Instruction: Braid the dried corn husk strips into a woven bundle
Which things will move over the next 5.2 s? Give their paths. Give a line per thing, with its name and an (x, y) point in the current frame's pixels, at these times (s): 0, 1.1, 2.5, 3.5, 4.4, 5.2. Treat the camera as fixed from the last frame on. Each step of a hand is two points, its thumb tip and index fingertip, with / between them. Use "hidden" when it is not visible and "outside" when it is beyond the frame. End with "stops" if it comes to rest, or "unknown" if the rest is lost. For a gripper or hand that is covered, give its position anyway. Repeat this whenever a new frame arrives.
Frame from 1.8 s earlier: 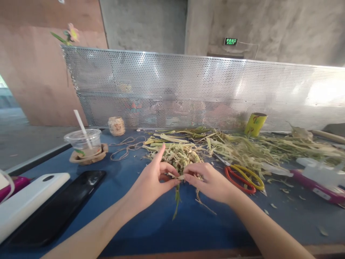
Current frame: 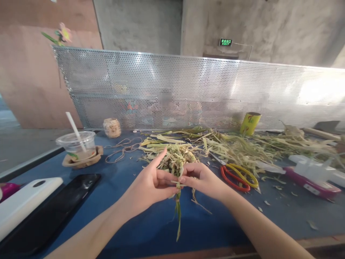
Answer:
braided corn husk strips: (178, 186) (176, 178) (177, 176) (175, 179) (174, 182) (175, 175)
left hand: (180, 187)/(163, 150) (175, 181)/(159, 144) (175, 176)/(161, 145) (176, 175)/(158, 147) (176, 182)/(169, 150) (171, 171)/(158, 147)
right hand: (177, 179)/(188, 184) (174, 182)/(175, 178) (176, 171)/(181, 176) (178, 174)/(177, 181) (179, 173)/(187, 190) (181, 169)/(177, 169)

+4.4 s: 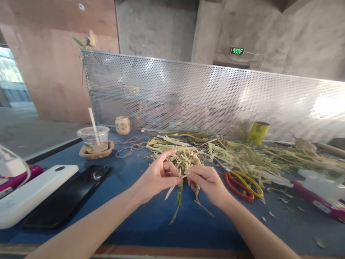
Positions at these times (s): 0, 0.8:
left hand: (183, 179)/(177, 150) (179, 168)/(166, 146)
right hand: (186, 171)/(192, 188) (188, 167)/(184, 168)

